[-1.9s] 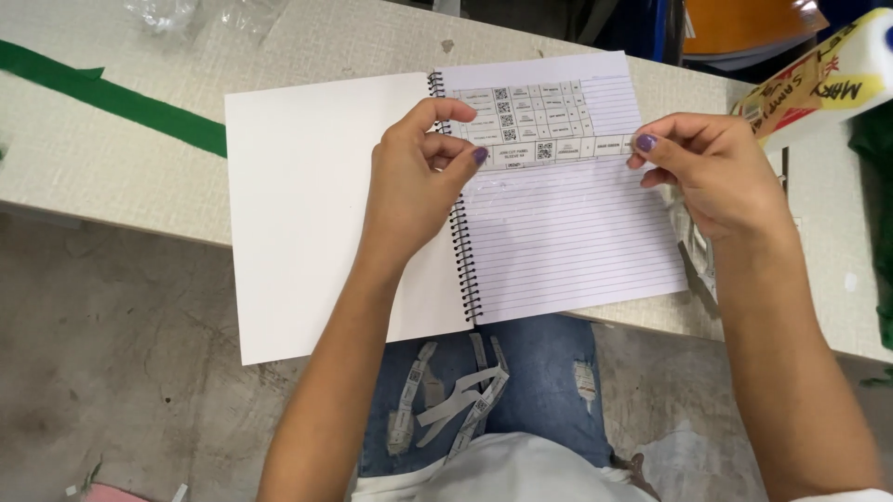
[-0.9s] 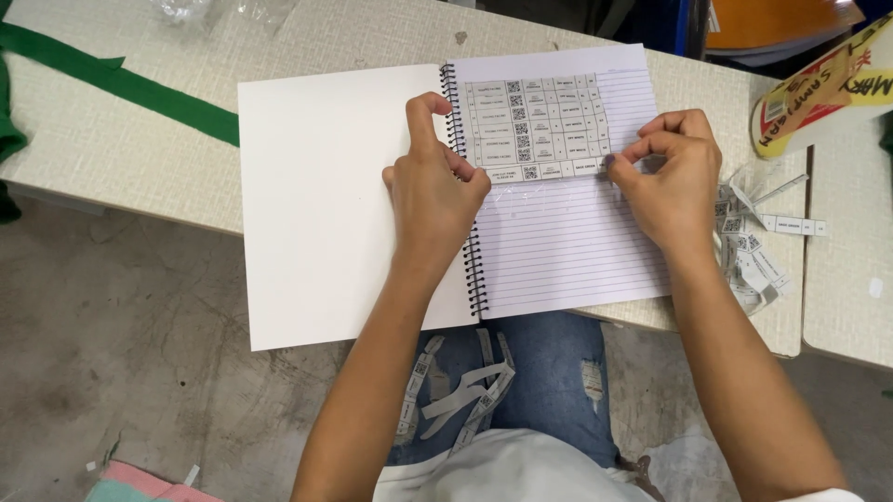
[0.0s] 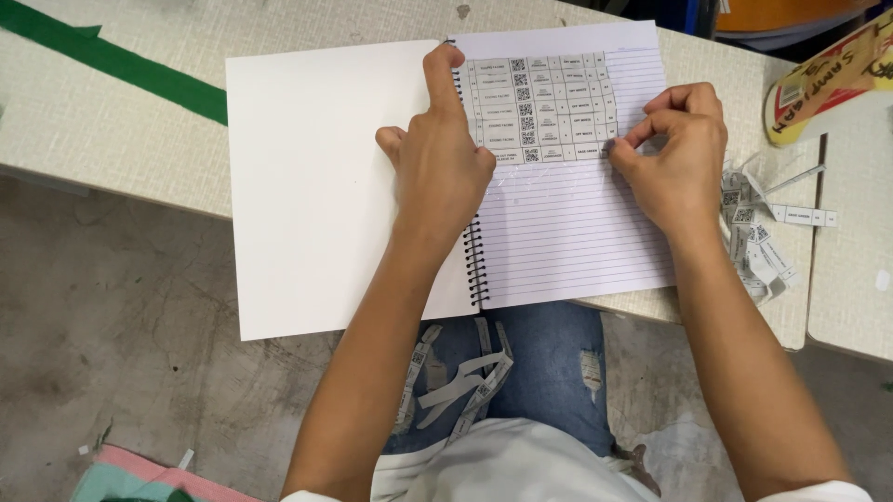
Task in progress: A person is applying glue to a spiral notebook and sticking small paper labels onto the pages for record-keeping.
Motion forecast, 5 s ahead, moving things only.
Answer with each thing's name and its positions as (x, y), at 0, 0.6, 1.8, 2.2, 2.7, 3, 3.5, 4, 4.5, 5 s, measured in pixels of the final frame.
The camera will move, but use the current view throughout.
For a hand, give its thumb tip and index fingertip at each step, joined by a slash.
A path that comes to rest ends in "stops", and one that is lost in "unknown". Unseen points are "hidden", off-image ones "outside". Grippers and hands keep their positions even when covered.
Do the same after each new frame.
printed QR label strip (yellow text row): (460, 379) (460, 379) (460, 379) (460, 379) (460, 379) (460, 379) (463, 378) (496, 396) (489, 392) (514, 367)
left hand: (455, 163)/(461, 73) (456, 161)/(455, 76) (317, 294)/(310, 313) (364, 377)/(376, 364) (404, 329)/(408, 318) (407, 323)/(397, 315) (460, 404)/(440, 394) (472, 371)/(493, 379) (442, 355)/(446, 357) (432, 352)/(434, 355)
right hand: (617, 142)/(624, 145) (618, 141)/(625, 143) (523, 354)/(547, 369) (483, 338)/(482, 339) (506, 325)/(504, 291) (551, 345)/(572, 293) (567, 392)/(608, 327) (556, 403)/(519, 365) (561, 420)/(564, 396) (597, 379)/(602, 360)

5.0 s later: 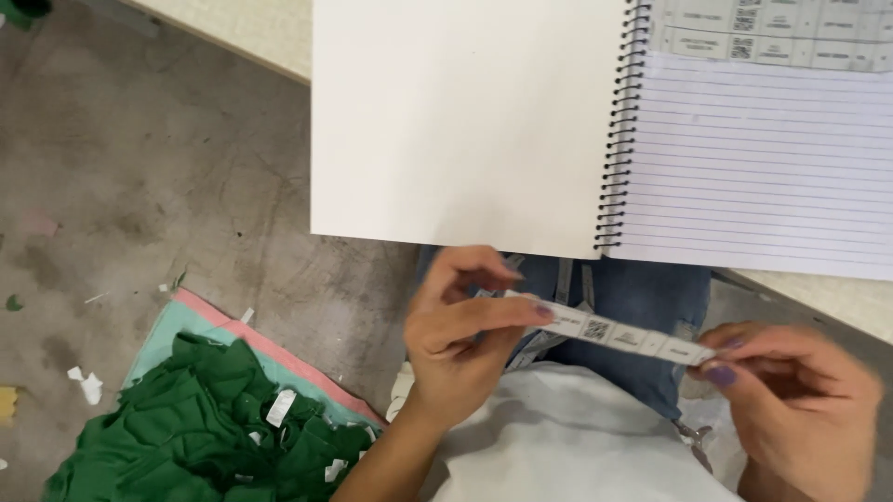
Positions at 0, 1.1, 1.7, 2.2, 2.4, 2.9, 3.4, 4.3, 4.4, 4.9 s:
printed QR label strip (yellow text row): (614, 333) (649, 318) (705, 272) (716, 241) (720, 243) (779, 108) (745, 87) (746, 77) stops
left hand: (532, 302)/(541, 310) (545, 298)/(547, 290) (589, 251)/(594, 248) (602, 215)/(605, 217) (605, 221)/(608, 222) (665, 81)/(651, 101) (647, 62)/(643, 86) (639, 58)/(637, 69) (639, 58)/(629, 38) (657, 55)/outside
right hand: (711, 367)/(728, 349) (757, 327)/(784, 323) (845, 284)/(860, 275) (849, 252)/(862, 246) (855, 251)/(870, 243) outside (862, 91)/(864, 106) (860, 80)/(863, 104) (862, 84)/(874, 104) (806, 78)/(751, 61)

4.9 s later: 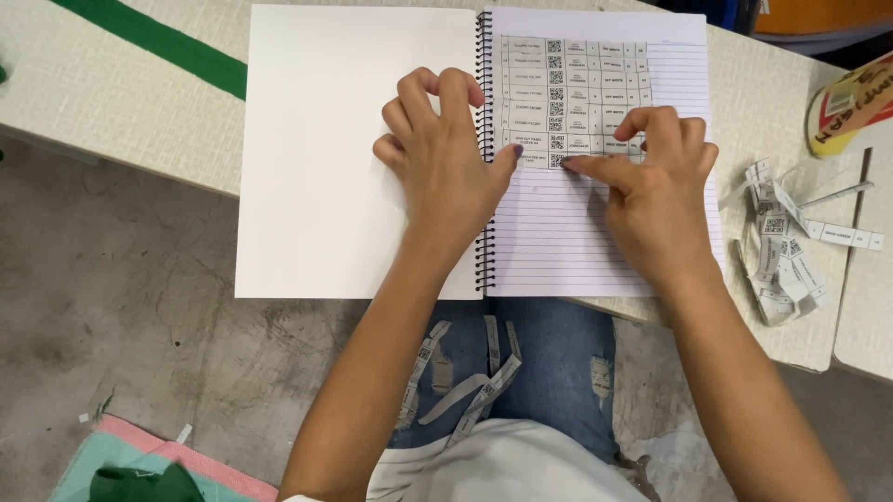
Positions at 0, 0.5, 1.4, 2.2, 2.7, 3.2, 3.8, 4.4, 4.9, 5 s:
printed QR label strip (off white text row): (487, 395) (487, 395) (487, 395) (514, 363) (510, 374) (541, 385) (602, 210) (581, 183) stops
left hand: (509, 152)/(473, 105) (494, 148)/(460, 89) (496, 357)/(499, 362) (500, 367)/(517, 357) (494, 364)/(527, 352) (549, 397)/(556, 391) (525, 195)/(517, 201) (505, 177)/(506, 192) stops
right hand: (610, 159)/(572, 151) (664, 174)/(631, 155) (533, 355)/(528, 354) (580, 361)/(575, 358) (593, 369)/(588, 364) (572, 433)/(564, 368) (684, 204)/(691, 196) (649, 177)/(664, 176) (647, 178)/(658, 179) (644, 179)/(656, 180)

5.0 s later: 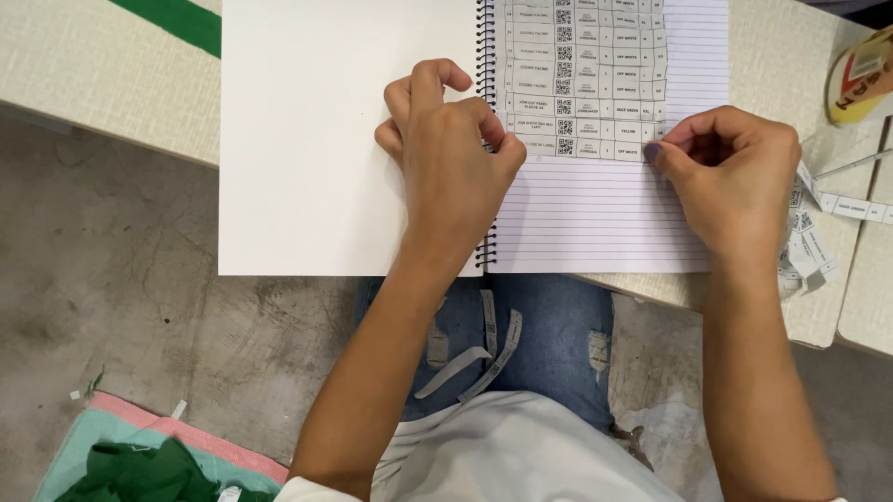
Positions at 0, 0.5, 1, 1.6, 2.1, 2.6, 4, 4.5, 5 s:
white glue bottle with blue cap and yellow tape: (864, 75) (864, 75) (864, 75) (864, 75) (864, 75) (864, 75) outside outside (843, 80)
left hand: (499, 145)/(501, 157) (499, 147)/(499, 156) (491, 143)/(468, 99) (485, 166)/(543, 159) (451, 168)/(520, 154) (446, 156)/(505, 148) (653, 198)/(668, 132) (572, 226)/(532, 38) (512, 252)/(492, 204)
right hand: (650, 146)/(663, 146) (649, 144)/(663, 146) (649, 146)/(664, 142) (615, 161)/(571, 145) (719, 157)/(659, 141) (727, 150)/(681, 139) outside outside outside/(887, 18)

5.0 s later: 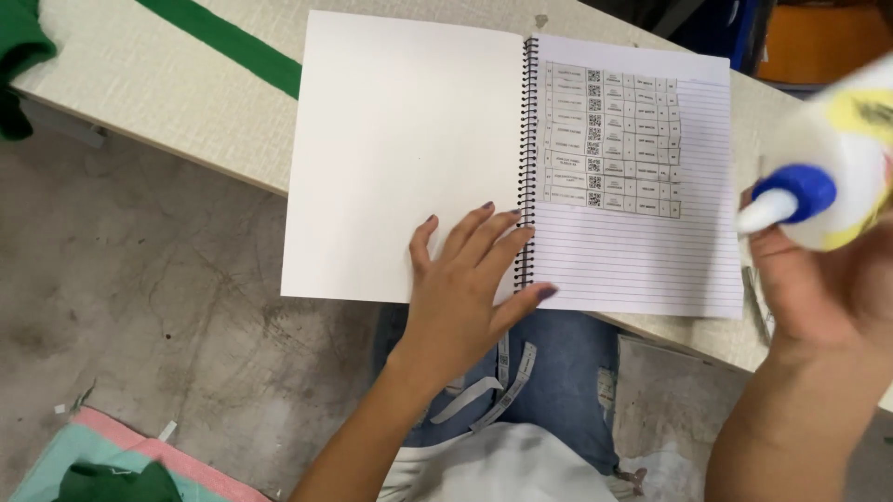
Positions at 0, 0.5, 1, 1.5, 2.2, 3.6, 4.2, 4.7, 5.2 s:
white glue bottle with blue cap and yellow tape: (840, 160) (715, 122) (681, 138) (672, 164) (681, 150) (725, 140) (720, 142) (687, 157) (720, 170)
left hand: (547, 281)/(529, 238) (500, 276)/(479, 317) (317, 356)/(349, 374) unknown
right hand: outside/(862, 113) (656, 182)/(757, 110) (624, 198)/(715, 133) (613, 215)/(684, 145) (617, 194)/(690, 142) (683, 161)/(730, 126) (679, 176)/(753, 127) (614, 192)/(670, 153) (639, 198)/(690, 162)

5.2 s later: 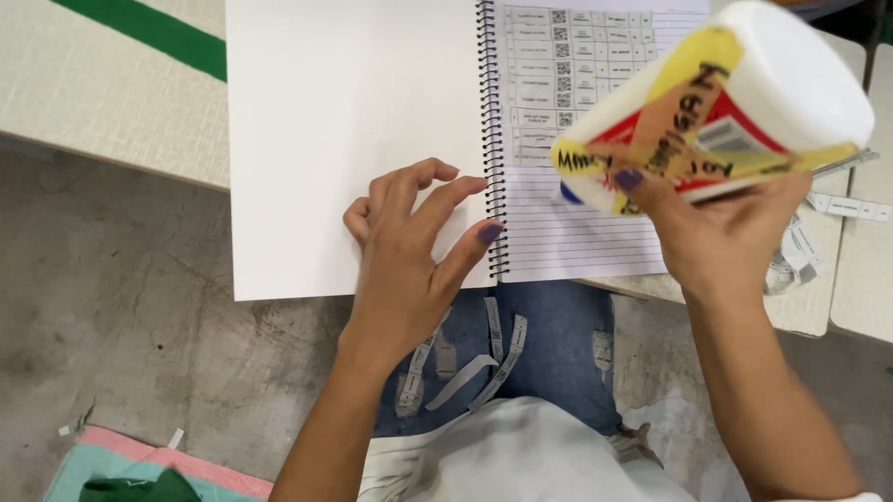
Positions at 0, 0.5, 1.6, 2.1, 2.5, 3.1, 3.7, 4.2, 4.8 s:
white glue bottle with blue cap and yellow tape: (709, 119) (739, 103) (833, 134) (702, 112) (629, 106) (800, 126) outside (844, 87) (738, 94)
left hand: (494, 226)/(490, 191) (501, 230)/(497, 199) (535, 280)/(524, 267) (531, 277)/(521, 268) (530, 278)/(523, 260) (532, 277)/(523, 261) (502, 272)/(499, 277) (427, 370)/(447, 372) (425, 379)/(395, 383)
right hand: (621, 158)/(674, 111) (665, 137)/(701, 109) (762, 141)/(815, 123) (623, 139)/(670, 96) (567, 146)/(604, 94) (711, 150)/(784, 113) outside unknown

